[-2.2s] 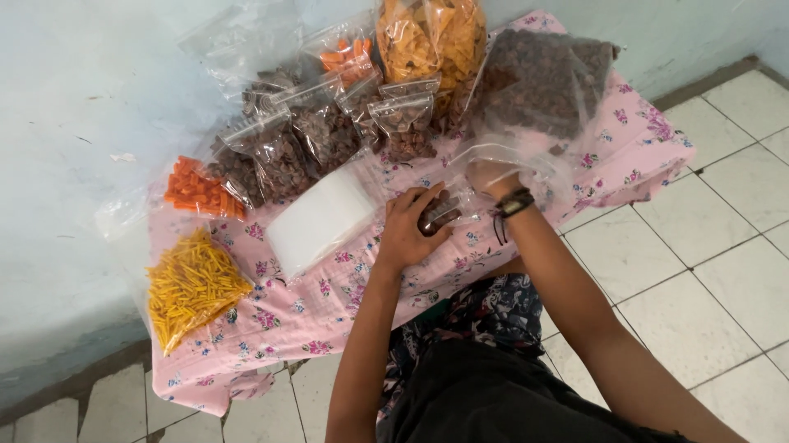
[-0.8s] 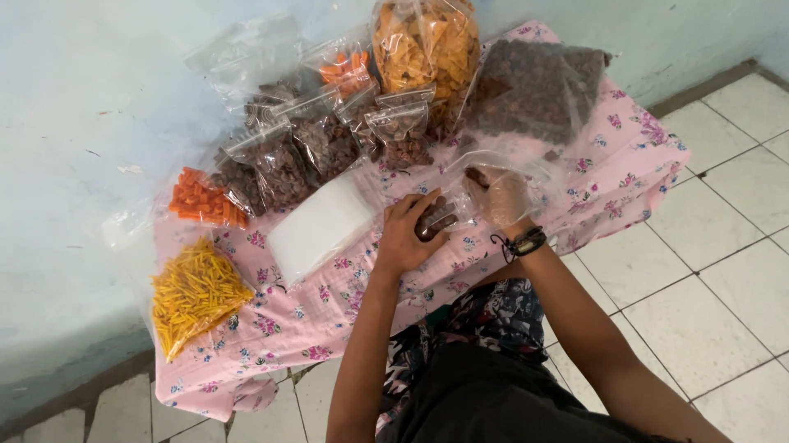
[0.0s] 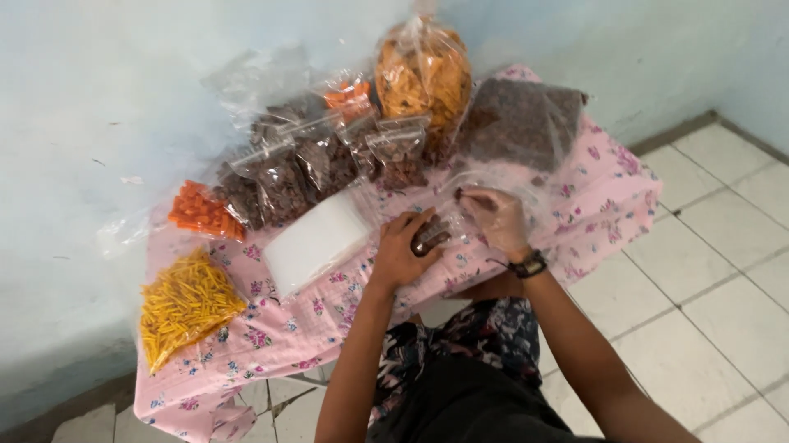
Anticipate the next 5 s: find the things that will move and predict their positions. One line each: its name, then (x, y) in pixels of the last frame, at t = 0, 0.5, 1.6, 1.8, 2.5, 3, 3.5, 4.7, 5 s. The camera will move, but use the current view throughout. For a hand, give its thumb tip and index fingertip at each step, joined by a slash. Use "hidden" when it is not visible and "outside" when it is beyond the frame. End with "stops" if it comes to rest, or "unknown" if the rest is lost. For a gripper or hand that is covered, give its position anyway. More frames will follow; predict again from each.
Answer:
handful of brown snack pieces: (478, 201) (477, 201) (476, 204) (475, 206) (464, 209) hidden hidden hidden hidden
right hand: (459, 198)/(461, 189) (455, 207)/(458, 200) (450, 214)/(451, 203) (451, 218)/(453, 204) (452, 208)/(447, 203) (458, 199)/(464, 191) (465, 201)/(475, 196) (456, 204)/(457, 197) (455, 210)/(456, 200)

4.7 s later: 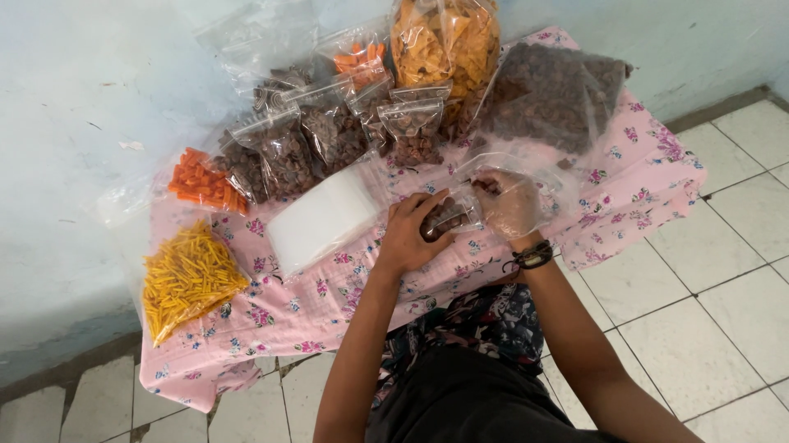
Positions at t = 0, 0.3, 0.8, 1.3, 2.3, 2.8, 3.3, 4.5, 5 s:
right hand: (473, 186)/(474, 178) (471, 192)/(473, 181) (474, 191)/(474, 181) (471, 195)/(473, 187) (483, 192)/(477, 182) (487, 189)/(480, 176) (486, 191)/(478, 186) (485, 194)/(482, 182) (481, 188)/(487, 187)

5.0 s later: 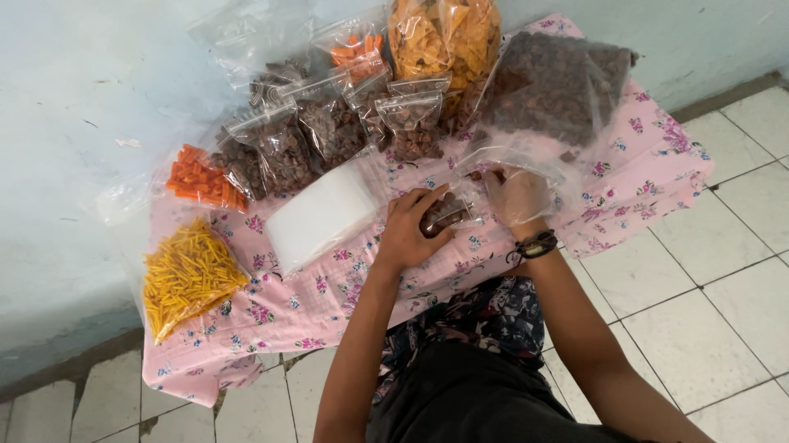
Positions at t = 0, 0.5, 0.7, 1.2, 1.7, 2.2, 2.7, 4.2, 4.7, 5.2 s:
small clear zip bag of brown snacks: (448, 212) (446, 212) (446, 212) (448, 212) (415, 203) (419, 209) (451, 216) (443, 214) stops
left hand: (451, 232)/(446, 185) (452, 233)/(446, 186) (452, 233)/(446, 185) (452, 234)/(446, 186) (435, 224)/(406, 177) (437, 223)/(415, 179) (467, 239)/(449, 187) (460, 232)/(441, 187) stops
right hand: (483, 182)/(489, 181) (471, 183)/(470, 179) (470, 196)/(468, 186) (468, 201)/(466, 191) (466, 184)/(469, 177) (475, 177)/(473, 170) (493, 164)/(493, 168) (487, 171)/(489, 165) (475, 186)/(480, 173) (494, 165)/(490, 169)

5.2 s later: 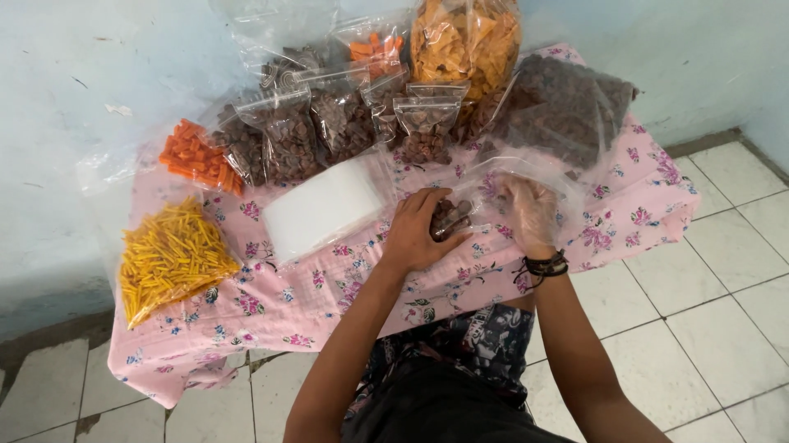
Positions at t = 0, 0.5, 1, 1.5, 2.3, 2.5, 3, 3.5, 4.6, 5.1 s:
right hand: (503, 176)/(498, 180) (477, 200)/(488, 200) (467, 186)/(479, 190) (472, 180)/(483, 188) (482, 187)/(485, 175) (486, 187)/(488, 176) (488, 180)/(493, 179) (496, 185)/(503, 185) (494, 185)/(493, 181) (477, 185)/(479, 180)

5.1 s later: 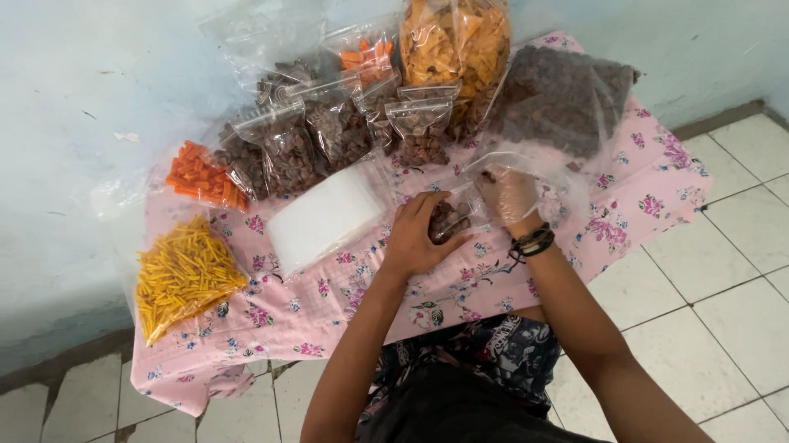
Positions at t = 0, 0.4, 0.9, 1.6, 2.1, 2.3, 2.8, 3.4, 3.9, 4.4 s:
left hand: (467, 240)/(450, 195) (467, 239)/(450, 194) (465, 239)/(447, 192) (465, 237)/(445, 191) (464, 237)/(445, 188) (464, 234)/(444, 185) stops
right hand: (479, 183)/(481, 177) (472, 182)/(473, 178) (480, 206)/(474, 190) (464, 195)/(467, 173) (472, 217)/(460, 179) (485, 196)/(470, 165) (493, 195)/(496, 191) (483, 186)/(489, 173) (474, 193)/(479, 177) (469, 196)/(472, 181)

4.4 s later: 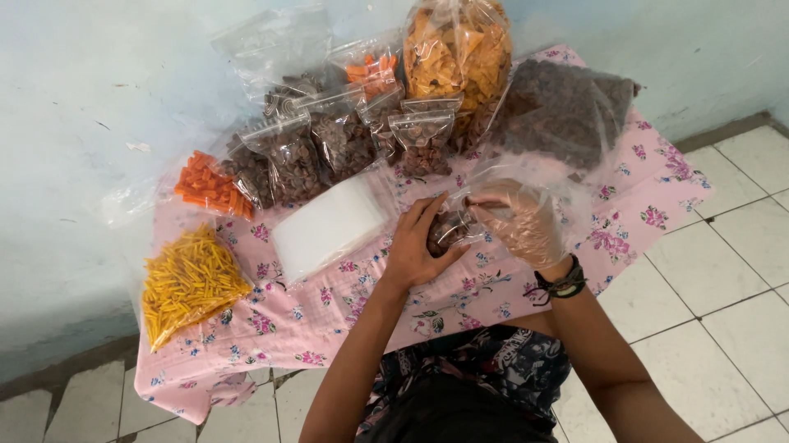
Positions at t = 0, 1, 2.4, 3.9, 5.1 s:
right hand: (470, 209)/(473, 195) (471, 225)/(458, 215) (538, 141)/(546, 134) (514, 104)/(542, 88) (494, 205)/(499, 199)

